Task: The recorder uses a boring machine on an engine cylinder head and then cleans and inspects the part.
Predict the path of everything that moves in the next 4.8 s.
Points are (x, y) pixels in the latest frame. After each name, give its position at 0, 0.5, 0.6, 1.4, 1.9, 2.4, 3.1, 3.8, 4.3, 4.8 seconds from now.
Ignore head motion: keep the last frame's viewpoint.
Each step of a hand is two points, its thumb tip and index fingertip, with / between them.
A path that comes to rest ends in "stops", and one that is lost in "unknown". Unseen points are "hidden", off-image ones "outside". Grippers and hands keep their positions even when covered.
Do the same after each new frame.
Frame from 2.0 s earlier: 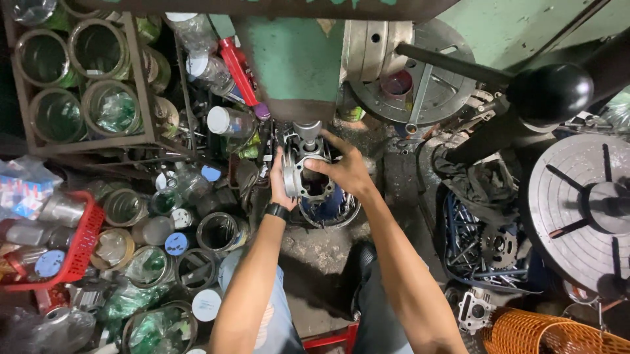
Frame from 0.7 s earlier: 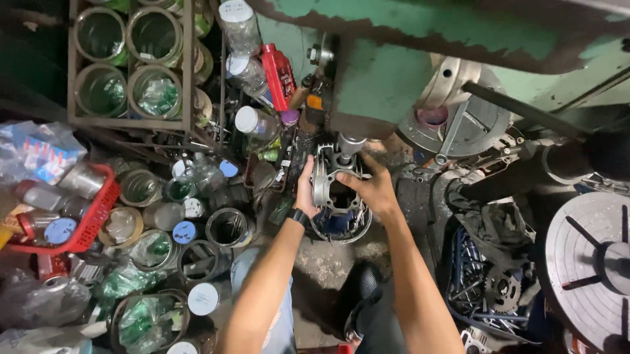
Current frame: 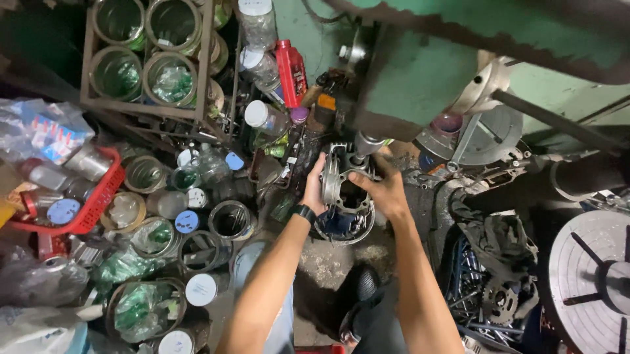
left hand: (321, 154)/(343, 161) (321, 153)/(340, 155) (321, 153)/(341, 156) (322, 153)/(341, 156) (320, 153)/(344, 160) (319, 153)/(342, 159) (321, 154)/(342, 157) (314, 157)/(318, 164) (481, 168)/(500, 117) (466, 131)/(453, 100)
right hand: (351, 176)/(364, 153) (349, 175)/(364, 148) (350, 175)/(364, 148) (351, 176)/(371, 153) (351, 174)/(365, 152) (350, 175)/(369, 152) (353, 176)/(370, 149) (360, 178)/(376, 146) (359, 183)/(366, 158) (362, 180)/(363, 166)

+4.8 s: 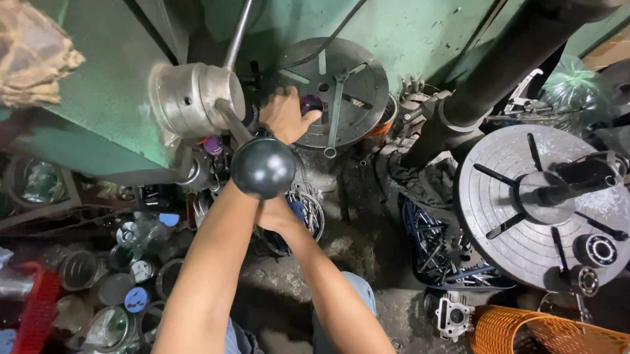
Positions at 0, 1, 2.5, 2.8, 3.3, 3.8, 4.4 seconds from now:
silver engine cylinder head: (212, 205) (209, 203) (243, 199) (240, 199) stops
left hand: (317, 117)/(293, 93) (299, 128)/(304, 117) (217, 183)/(241, 180) (210, 184)/(243, 181) (209, 182)/(238, 180) stops
right hand: (235, 206)/(234, 191) (233, 203)/(234, 188) (227, 199)/(250, 166) (225, 199)/(241, 170) stops

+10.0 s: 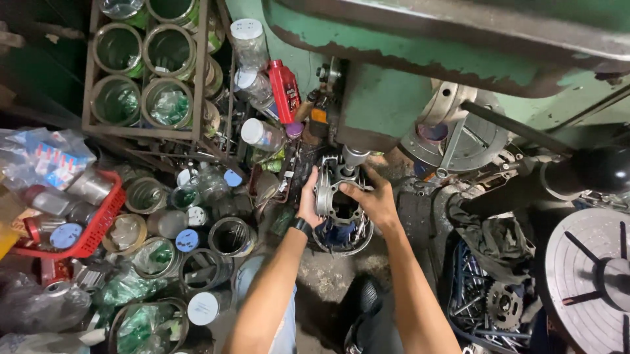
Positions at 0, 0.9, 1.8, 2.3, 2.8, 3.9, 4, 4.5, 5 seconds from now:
silver engine cylinder head: (340, 191) (341, 192) (340, 193) (348, 190) (359, 185) (354, 188) (350, 187) (363, 193) (351, 187)
left hand: (315, 167)/(339, 174) (316, 169)/(338, 173) (310, 173)/(315, 180) (472, 171)/(464, 128) (447, 145)/(449, 106) (443, 145)/(442, 126) (462, 152)/(459, 129) (309, 180)/(333, 180) (326, 164)/(348, 169)
right hand: (343, 187)/(356, 165) (343, 188)/(359, 166) (350, 190)/(364, 162) (357, 193)/(373, 159) (370, 194)/(377, 161) (364, 192)/(374, 159) (359, 192)/(373, 158) (364, 188)/(379, 160) (356, 181)/(367, 160)

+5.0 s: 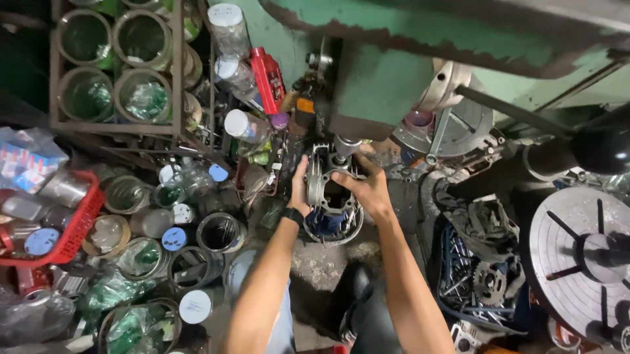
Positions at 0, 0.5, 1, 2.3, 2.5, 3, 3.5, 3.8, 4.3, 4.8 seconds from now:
silver engine cylinder head: (331, 181) (329, 181) (328, 181) (329, 181) (329, 181) (330, 182) (333, 174) (333, 173) (328, 180) (320, 172)
left hand: (305, 156)/(327, 162) (302, 155)/(326, 159) (304, 157)/(326, 163) (303, 158)/(325, 161) (303, 157)/(324, 160) (305, 158)/(328, 162) (287, 68)/(278, 53) outside (292, 153)/(291, 156) (289, 155)/(305, 152)
right hand: (335, 176)/(347, 152) (333, 175)/(349, 155) (333, 177)/(349, 152) (333, 176)/(349, 155) (333, 176)/(347, 154) (335, 177)/(348, 154) (339, 169)/(350, 142) (337, 167)/(349, 134) (335, 174)/(347, 144) (433, 146)/(428, 155)

